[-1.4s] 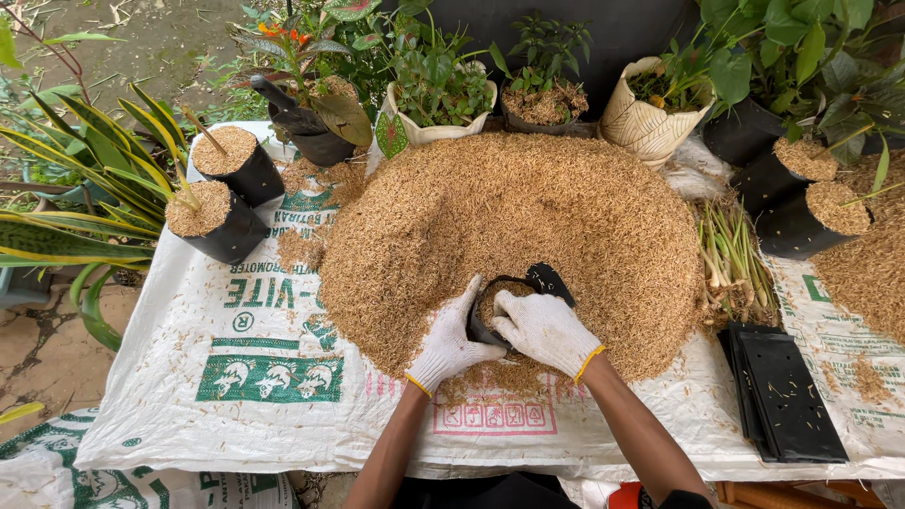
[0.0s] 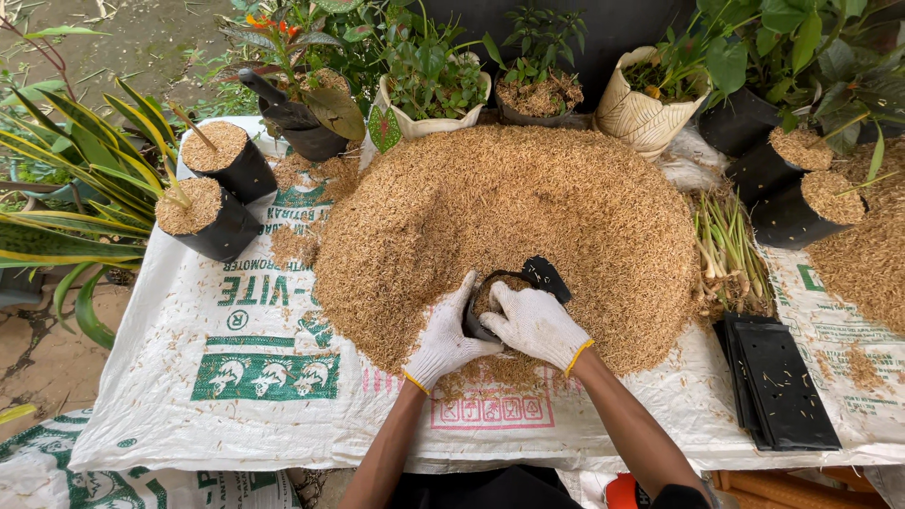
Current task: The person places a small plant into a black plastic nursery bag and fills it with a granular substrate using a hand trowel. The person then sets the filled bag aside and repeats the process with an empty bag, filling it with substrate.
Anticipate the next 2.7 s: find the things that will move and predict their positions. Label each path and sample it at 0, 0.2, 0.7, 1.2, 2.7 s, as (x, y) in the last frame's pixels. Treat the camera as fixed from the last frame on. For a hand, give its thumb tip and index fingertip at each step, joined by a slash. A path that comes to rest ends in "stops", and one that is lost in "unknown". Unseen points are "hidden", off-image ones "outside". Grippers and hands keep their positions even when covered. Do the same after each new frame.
right hand: (486, 311)/(498, 303) (485, 312)/(494, 297) (487, 313)/(498, 299) (482, 307)/(494, 296) (480, 309)/(497, 284)

